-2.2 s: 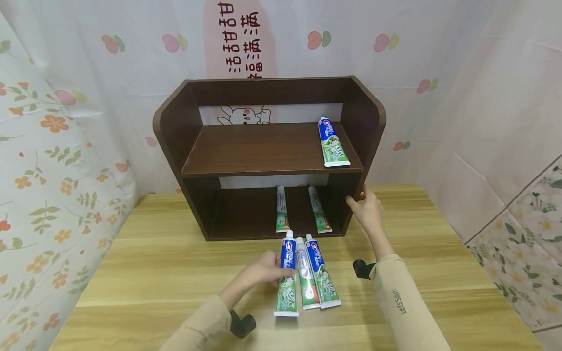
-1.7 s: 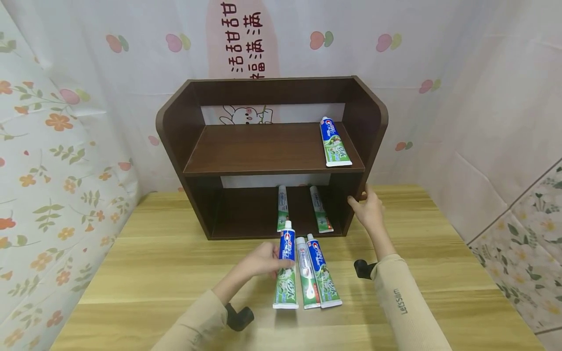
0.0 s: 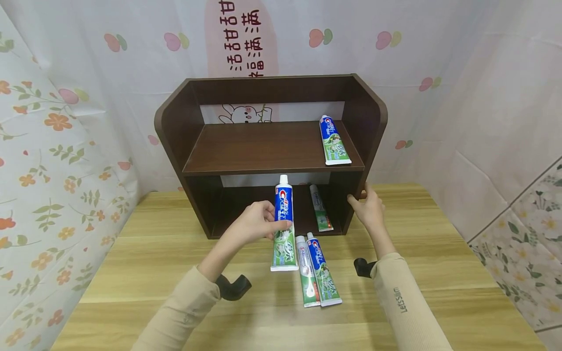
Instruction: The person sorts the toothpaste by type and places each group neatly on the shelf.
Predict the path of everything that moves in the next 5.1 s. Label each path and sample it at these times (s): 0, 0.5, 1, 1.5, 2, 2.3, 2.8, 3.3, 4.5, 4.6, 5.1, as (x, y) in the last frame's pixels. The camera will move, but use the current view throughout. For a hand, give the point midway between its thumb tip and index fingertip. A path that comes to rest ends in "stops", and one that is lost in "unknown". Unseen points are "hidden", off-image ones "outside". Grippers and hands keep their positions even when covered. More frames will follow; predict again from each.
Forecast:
blue and green Crest toothpaste tube: (284, 225) (282, 205) (280, 173) (280, 152) (278, 144) stops
left hand: (286, 223) (285, 202) (283, 168) (281, 148) (278, 137) (279, 137) (279, 139) (272, 144) (280, 202) (282, 207) (295, 234)

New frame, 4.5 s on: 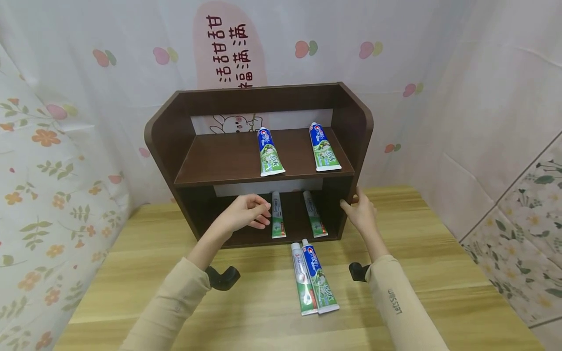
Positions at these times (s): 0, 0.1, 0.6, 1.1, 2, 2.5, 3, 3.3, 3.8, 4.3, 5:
slim silver and green toothpaste tube: (303, 279) (303, 279) (303, 279) (303, 279) (302, 277) (303, 276) (301, 276) (299, 275) (285, 259) (264, 242) (241, 226)
left hand: (273, 209) (275, 214) (288, 241) (296, 264) (308, 279) (309, 280) (309, 282) (305, 282) (290, 263) (268, 245) (243, 227)

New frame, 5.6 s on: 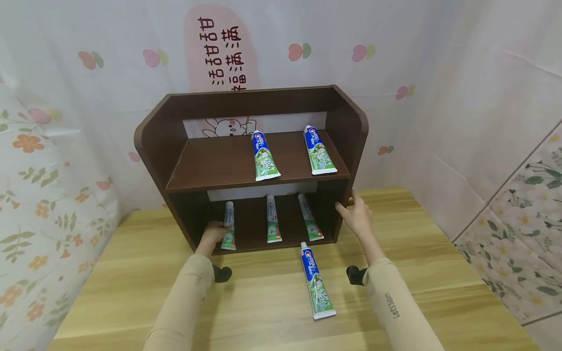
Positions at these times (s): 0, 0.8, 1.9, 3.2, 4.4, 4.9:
blue and green Crest toothpaste tube: (314, 281) (314, 281) (313, 279) (317, 278) (293, 278) (276, 274)
left hand: (231, 227) (238, 231) (313, 272) (323, 282) (299, 281) (282, 275)

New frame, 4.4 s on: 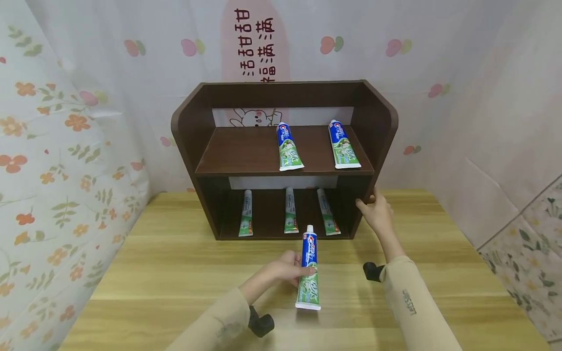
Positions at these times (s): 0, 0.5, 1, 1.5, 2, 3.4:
blue and green Crest toothpaste tube: (309, 269) (293, 263) (278, 252) (262, 237) (248, 203) (230, 148)
left hand: (315, 273) (298, 265) (282, 254) (265, 239) (250, 204) (225, 140)

